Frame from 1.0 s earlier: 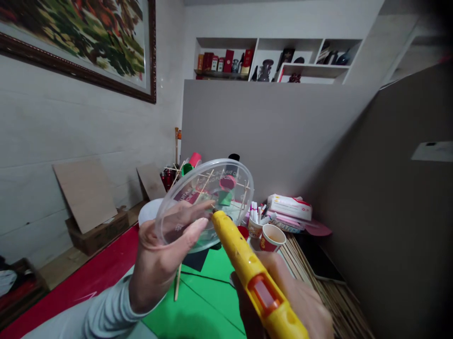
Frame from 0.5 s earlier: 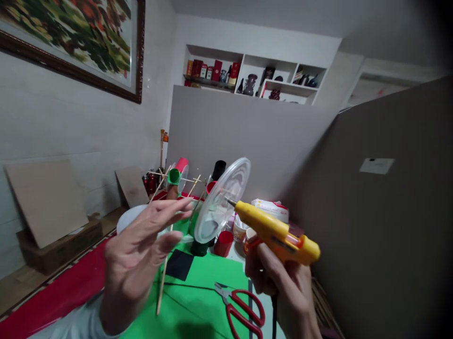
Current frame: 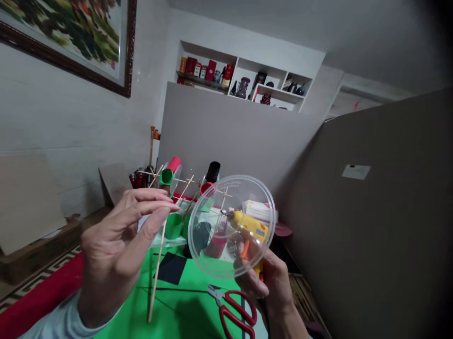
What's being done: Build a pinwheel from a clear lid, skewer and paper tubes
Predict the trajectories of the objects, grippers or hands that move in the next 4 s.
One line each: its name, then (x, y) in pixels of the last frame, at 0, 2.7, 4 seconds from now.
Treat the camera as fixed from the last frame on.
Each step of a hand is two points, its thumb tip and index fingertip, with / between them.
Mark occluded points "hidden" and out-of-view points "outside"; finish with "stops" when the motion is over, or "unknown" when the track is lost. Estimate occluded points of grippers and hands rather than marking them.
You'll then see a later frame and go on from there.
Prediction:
clear round plastic lid: (232, 226) (148, 194) (154, 285)
yellow hot glue gun: (253, 232) (310, 265) outside
right hand: (253, 238)/(252, 281) (281, 263)/(275, 258) outside

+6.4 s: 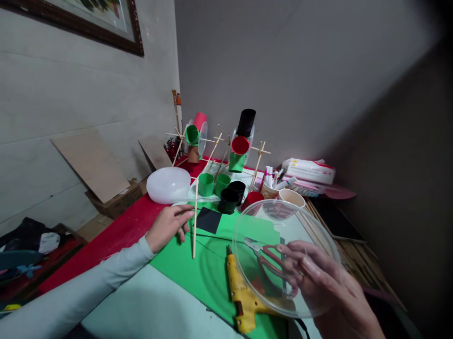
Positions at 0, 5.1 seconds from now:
clear round plastic lid: (286, 257) (270, 298)
clear lid with wooden skewer through it: (195, 207) (227, 302)
left hand: (198, 212)/(196, 211) (248, 274)/(240, 288)
right hand: (303, 261)/(290, 247) (281, 330)/(277, 289)

